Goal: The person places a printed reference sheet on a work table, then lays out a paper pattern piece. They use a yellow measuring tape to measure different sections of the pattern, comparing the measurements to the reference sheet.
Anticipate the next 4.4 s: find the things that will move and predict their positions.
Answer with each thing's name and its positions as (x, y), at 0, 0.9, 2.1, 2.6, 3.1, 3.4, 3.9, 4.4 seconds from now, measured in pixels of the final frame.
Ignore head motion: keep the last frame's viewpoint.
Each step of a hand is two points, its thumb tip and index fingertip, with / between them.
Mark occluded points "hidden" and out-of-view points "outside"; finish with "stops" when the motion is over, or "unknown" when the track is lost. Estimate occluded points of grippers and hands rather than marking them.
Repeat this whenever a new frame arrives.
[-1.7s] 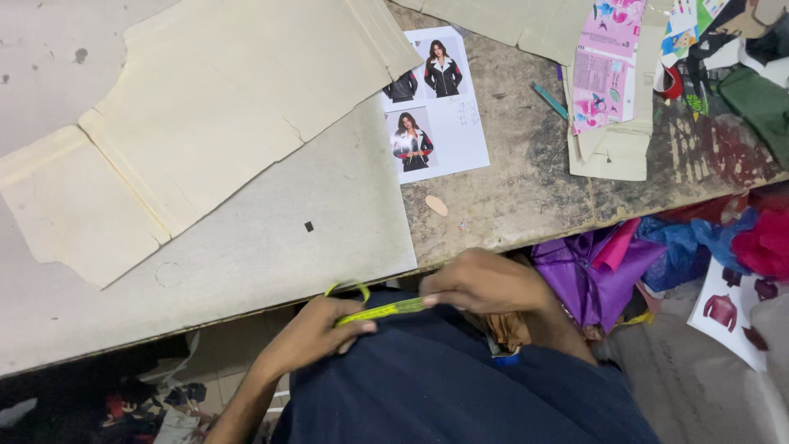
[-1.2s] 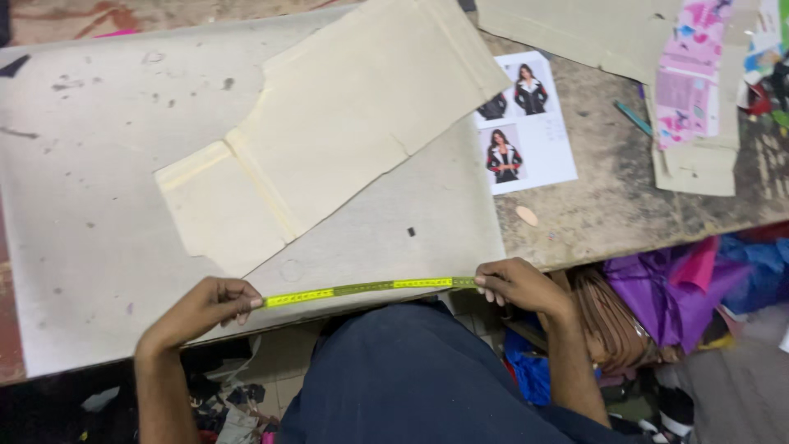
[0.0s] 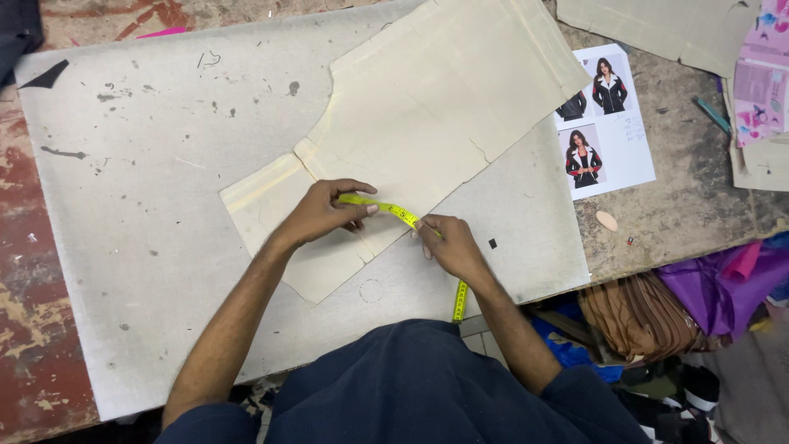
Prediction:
yellow measuring tape: (397, 212) (392, 184) (385, 179) (385, 181) (389, 179) (389, 179) (393, 178) (396, 171)
left hand: (366, 203)/(370, 195) (344, 118)/(340, 116) (337, 116)/(332, 112) (339, 115)/(333, 111) (343, 113)/(336, 101) (346, 116)/(324, 84) (341, 104)/(337, 101) (342, 97)/(339, 99)
right hand: (418, 225)/(417, 238) (423, 222)/(425, 233) (418, 222)/(422, 234) (419, 224)/(423, 236) (423, 222)/(426, 235) (423, 222)/(425, 237) (428, 219)/(429, 232) (432, 212)/(434, 226)

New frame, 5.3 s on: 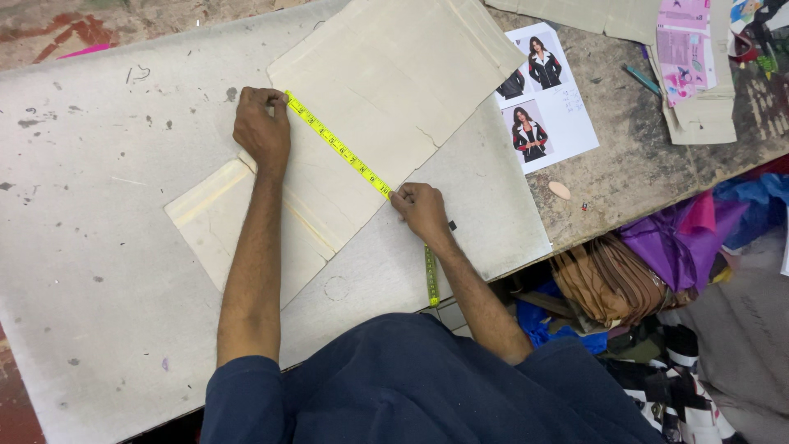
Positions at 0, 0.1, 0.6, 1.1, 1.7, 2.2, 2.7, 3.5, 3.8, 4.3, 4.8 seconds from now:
left hand: (283, 87)/(280, 89) (283, 88)/(280, 91) (281, 91)/(278, 93) (286, 92)/(282, 92) (286, 100)/(281, 94) (292, 94)/(286, 92) (291, 95)/(286, 93) (284, 87)/(280, 82) (300, 95)/(279, 75) (314, 101)/(293, 85) (323, 108)/(299, 83)

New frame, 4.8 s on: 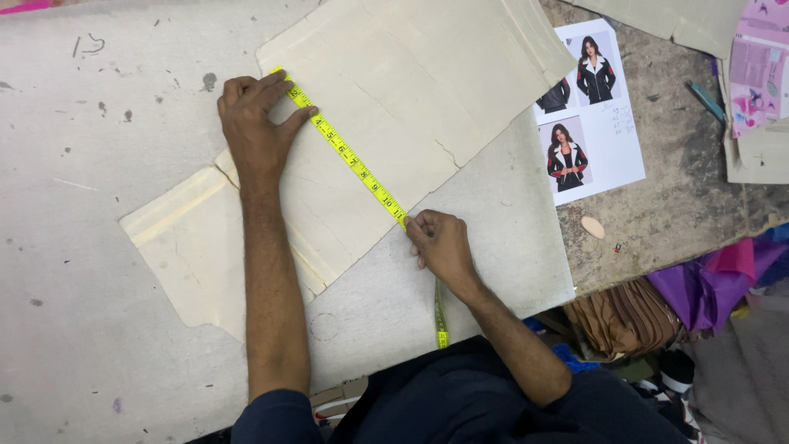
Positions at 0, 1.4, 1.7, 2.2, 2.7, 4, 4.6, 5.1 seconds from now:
yellow measuring tape: (357, 166) (372, 178) (371, 175) (364, 160) (363, 158) (365, 166) (371, 179) (366, 184)
oval peach tailor's chalk: (593, 227) (593, 227) (594, 216) (265, 22) (250, 41) (276, 35) (498, 214) (494, 220)
left hand: (317, 114)/(287, 82) (312, 107)/(221, 44) (311, 105)/(268, 66) (308, 95)/(272, 64) (310, 95)/(274, 63) (307, 97)/(272, 68) (311, 109)/(274, 77) (307, 112)/(270, 80)
right hand: (406, 221)/(409, 239) (591, 244)/(585, 208) (606, 214)/(607, 201) (298, 31)/(280, 16) (280, 42)/(257, 30) (309, 40)/(288, 24) (506, 231)/(511, 209) (412, 251)/(398, 224)

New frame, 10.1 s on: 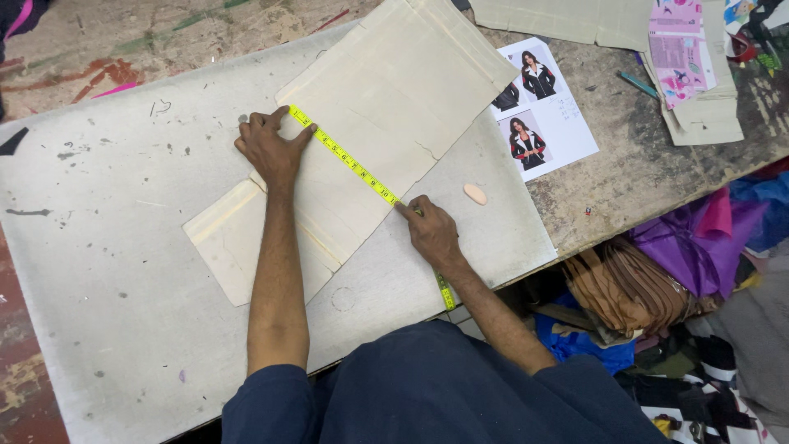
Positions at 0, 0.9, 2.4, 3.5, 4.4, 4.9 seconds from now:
yellow measuring tape: (364, 174) (379, 168) (470, 207) (508, 201) (634, 53) (628, 59)
cream paper pattern piece: (353, 142) (353, 142) (378, 135) (366, 145) (343, 146) (321, 157)
oval peach tailor's chalk: (475, 194) (475, 194) (475, 194) (475, 194) (475, 194) (485, 207)
left hand: (320, 125)/(287, 100) (333, 114)/(306, 94) (364, 250)/(366, 228) (319, 304)/(313, 298) (491, 165)/(480, 117) (436, 195)/(449, 179)
right hand: (415, 216)/(399, 204) (424, 216)/(407, 199) (475, 227)/(465, 214) outside (563, 148)/(564, 122) (508, 218)/(504, 203)

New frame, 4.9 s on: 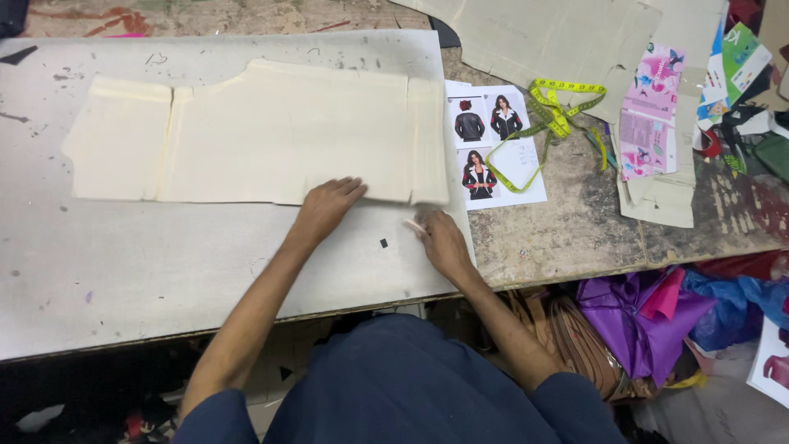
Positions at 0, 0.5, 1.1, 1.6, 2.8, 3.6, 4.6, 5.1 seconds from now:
yellow measuring tape: (555, 120) (555, 120) (549, 113) (516, 89) (447, 189) hidden (317, 264) (354, 185)
cream paper pattern piece: (265, 138) (192, 156) (249, 163) (246, 156) (234, 169) stops
oval peach tailor's chalk: (415, 227) (409, 229) (401, 215) stops
left hand: (348, 194)/(365, 183) (234, 254)/(246, 239) (365, 213)/(361, 199) (397, 180)/(406, 140) unknown
right hand: (417, 236)/(418, 221) (411, 238)/(411, 225) (578, 142)/(581, 125) (440, 173)/(433, 170) (517, 172)/(531, 168) (523, 203)/(516, 163) (283, 229)/(290, 238) (452, 79)/(458, 52)

